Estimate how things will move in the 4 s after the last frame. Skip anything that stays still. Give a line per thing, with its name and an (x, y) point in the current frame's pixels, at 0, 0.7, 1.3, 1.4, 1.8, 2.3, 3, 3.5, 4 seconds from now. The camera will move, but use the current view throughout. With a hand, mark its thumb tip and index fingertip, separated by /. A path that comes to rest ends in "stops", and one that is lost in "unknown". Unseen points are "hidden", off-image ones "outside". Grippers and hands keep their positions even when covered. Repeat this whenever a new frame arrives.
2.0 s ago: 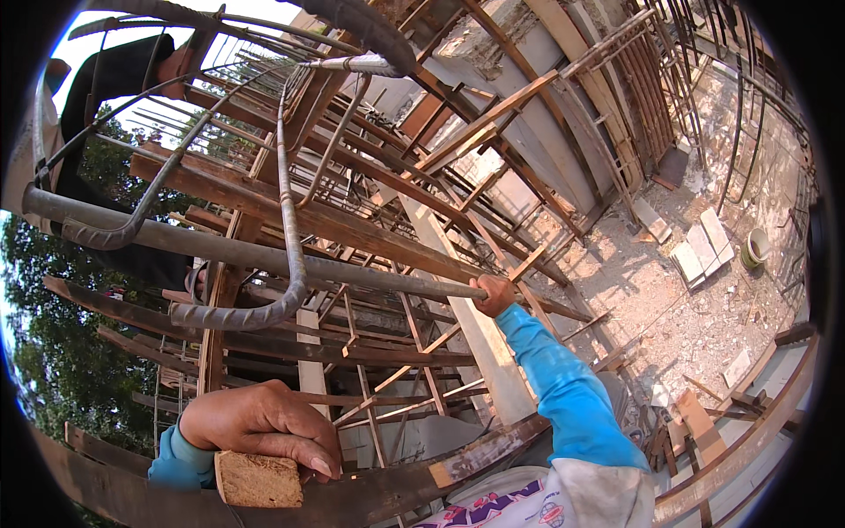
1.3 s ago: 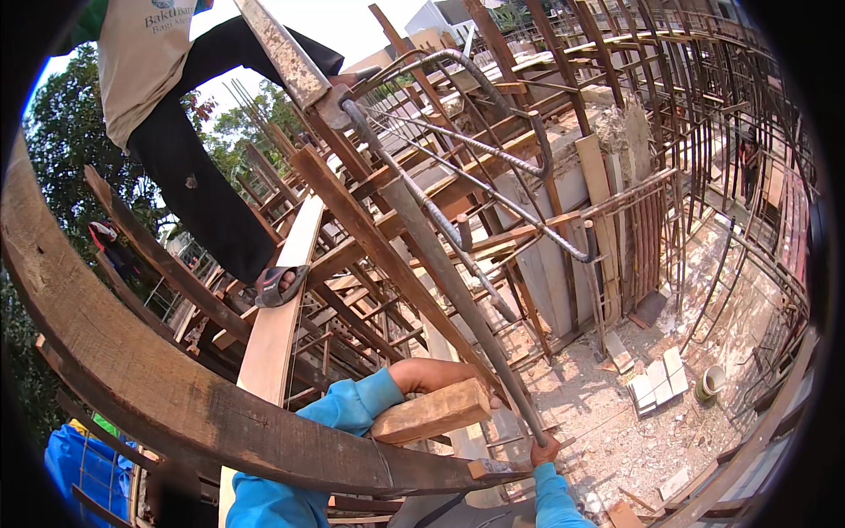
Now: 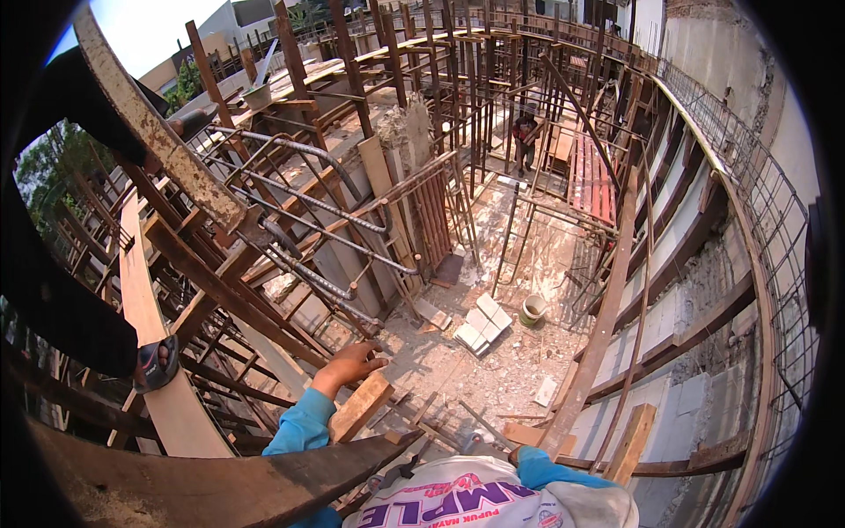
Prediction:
long grey metal pipe: hidden hidden (485, 438) (484, 436) (487, 455) (483, 461) (476, 444) (487, 451) (485, 451)
left hand: (391, 363)/(383, 350) (376, 217)/(347, 184) (361, 198)/(346, 178) (358, 196)/(341, 174) (352, 182)/(365, 189) (337, 188)/(355, 178) (356, 214)/(356, 193) (360, 214)/(345, 181) (379, 233)/(377, 218)

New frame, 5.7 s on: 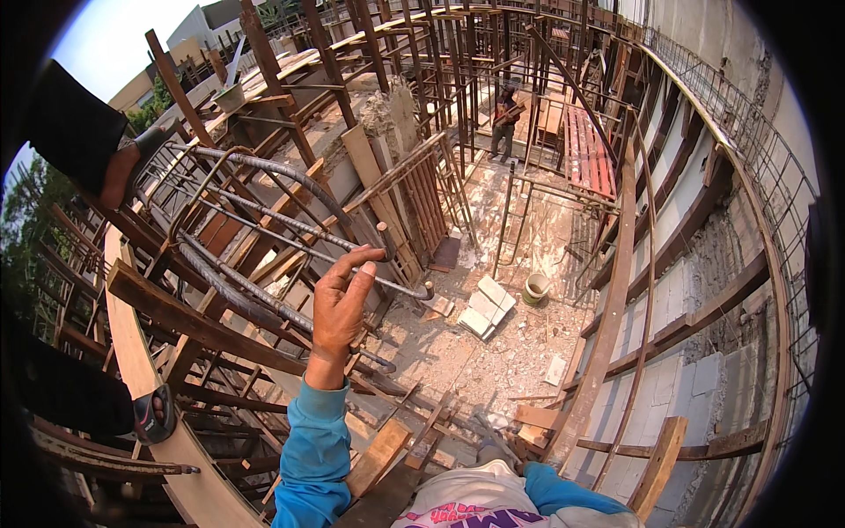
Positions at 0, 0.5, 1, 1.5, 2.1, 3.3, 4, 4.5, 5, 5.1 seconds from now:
long grey metal pipe: (496, 440) (489, 411) (487, 359) (487, 319) (484, 259) (483, 295) (460, 277) (505, 215) (474, 278) (447, 293)
left hand: (374, 266)/(383, 257) (371, 267)/(382, 257) (365, 266)/(375, 258) (367, 263)/(379, 256) (371, 263)/(382, 251) (319, 260)/(317, 206) (375, 290)/(382, 255) (373, 274)/(386, 251) (362, 284)/(349, 237) (355, 286)/(359, 243)
right hand: (513, 467)/(524, 468) (514, 464)/(530, 466) (513, 458)/(521, 458) (515, 448)/(520, 445) (507, 429)/(508, 429) (517, 440)/(522, 441) (508, 434)/(512, 435) (514, 413)/(518, 419) (510, 418)/(515, 425) (502, 419)/(508, 425)

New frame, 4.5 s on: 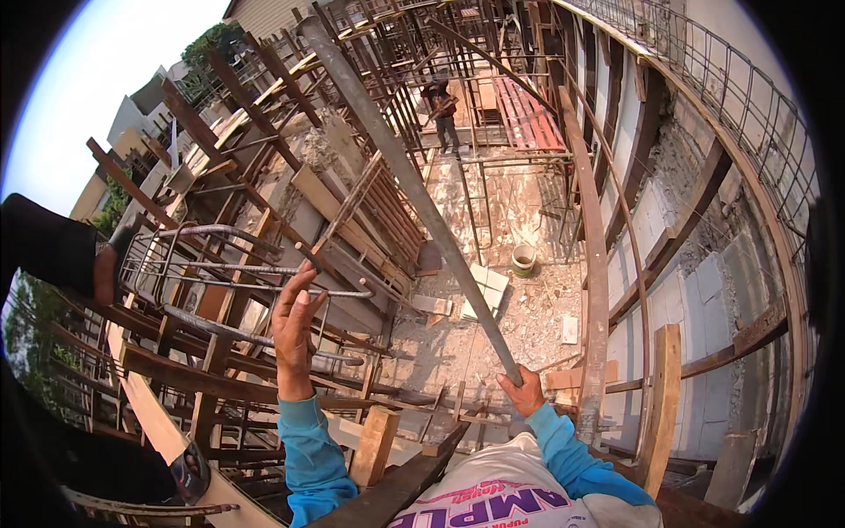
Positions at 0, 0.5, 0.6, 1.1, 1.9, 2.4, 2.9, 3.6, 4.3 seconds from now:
long grey metal pipe: (422, 205) (425, 271) (407, 293) (432, 314) (397, 329) (363, 313) (347, 312) (350, 300) (348, 293)
left hand: (303, 294)/(311, 273) (293, 303)/(280, 272) (286, 307)/(289, 274) (321, 303)/(335, 276) (311, 275)/(324, 285) (294, 271)/(299, 275) (288, 274)/(293, 269) (284, 273)/(287, 264) (276, 269)/(284, 255)
right hand: (500, 378)/(508, 382) (506, 385)/(515, 390) (500, 389)/(509, 393) (520, 396)/(529, 399) (489, 393)/(496, 396) (435, 369)/(445, 374) (388, 365)/(398, 363) (404, 345)/(410, 347) (409, 341)/(412, 346)

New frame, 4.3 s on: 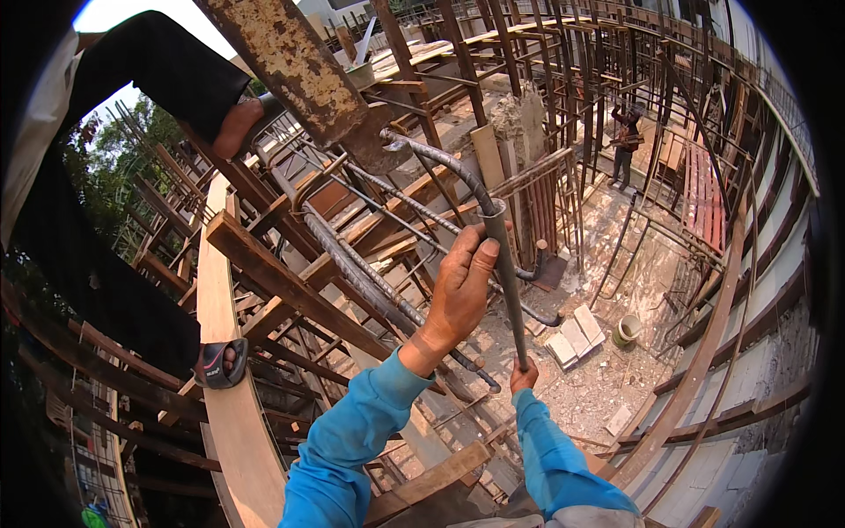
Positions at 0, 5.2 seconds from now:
right hand: (517, 358)/(516, 364) (530, 407)/(536, 413)

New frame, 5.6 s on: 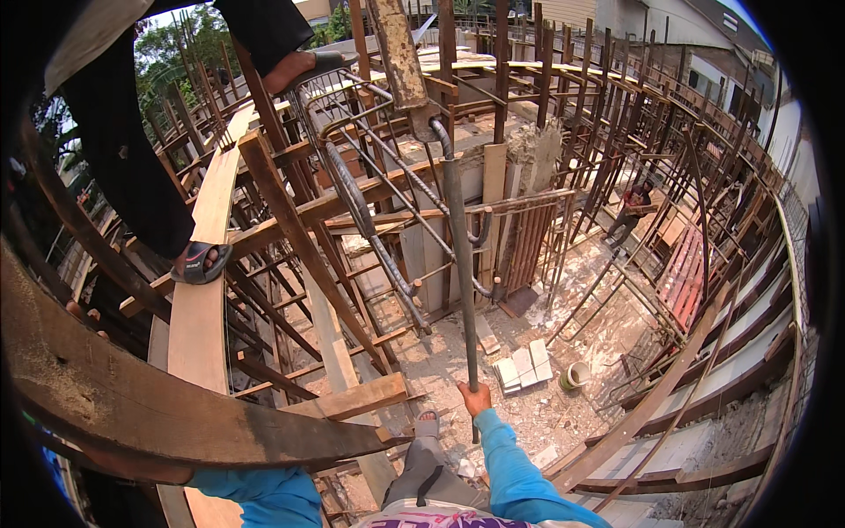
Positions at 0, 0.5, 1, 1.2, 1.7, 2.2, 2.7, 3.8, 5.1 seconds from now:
long grey metal pipe: (465, 284) (449, 281) (432, 275) (430, 269) (440, 368) (506, 383) (543, 395) (542, 293) (454, 283)
rusty flat rebar bending lever: (400, 59) (400, 59) (372, 28) (376, 22) (373, 29) (402, 55) stops
right hand: (461, 384)/(468, 396) (455, 391)/(459, 399) (453, 388)/(457, 394) (453, 383)/(457, 390) (464, 444)/(468, 446) (486, 462)/(490, 466) (497, 470)/(497, 480) (530, 392)/(533, 408) (455, 388)/(463, 393)

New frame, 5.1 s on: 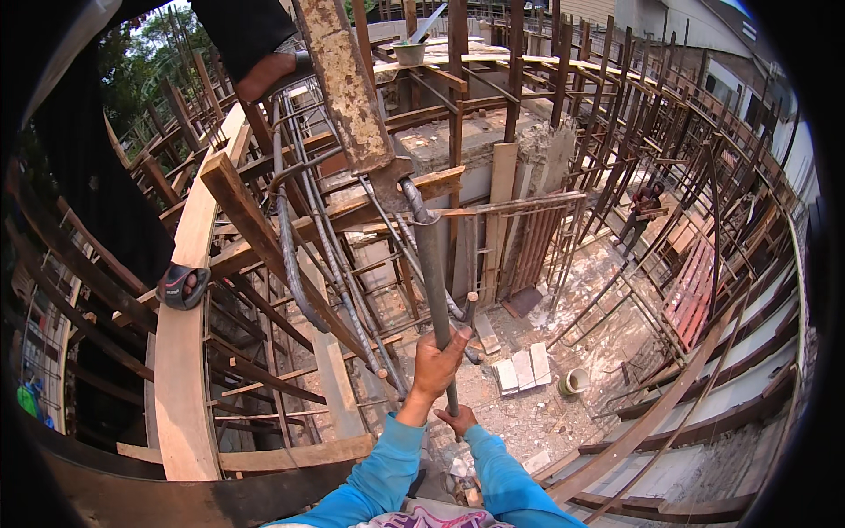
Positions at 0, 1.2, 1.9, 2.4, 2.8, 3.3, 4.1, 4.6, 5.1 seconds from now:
long grey metal pipe: (440, 317) (453, 290) (416, 308) (429, 343) (422, 297) (432, 299) (429, 298) (449, 297) (468, 305)
rusty flat rebar bending lever: (347, 90) (347, 90) (324, 45) (329, 60) (338, 91) (341, 56) (338, 80) (333, 94) (362, 118)
left hand: (467, 332)/(458, 352) (467, 416)/(439, 392) (362, 29)/(330, 35) unknown
right hand: (438, 416)/(447, 420) (458, 440)/(466, 445) (451, 442)/(455, 448) (450, 435)/(453, 439) (450, 430)/(453, 435) (448, 431)/(453, 436) (449, 428)/(454, 433) (452, 440)/(457, 446) (461, 465)/(468, 473)

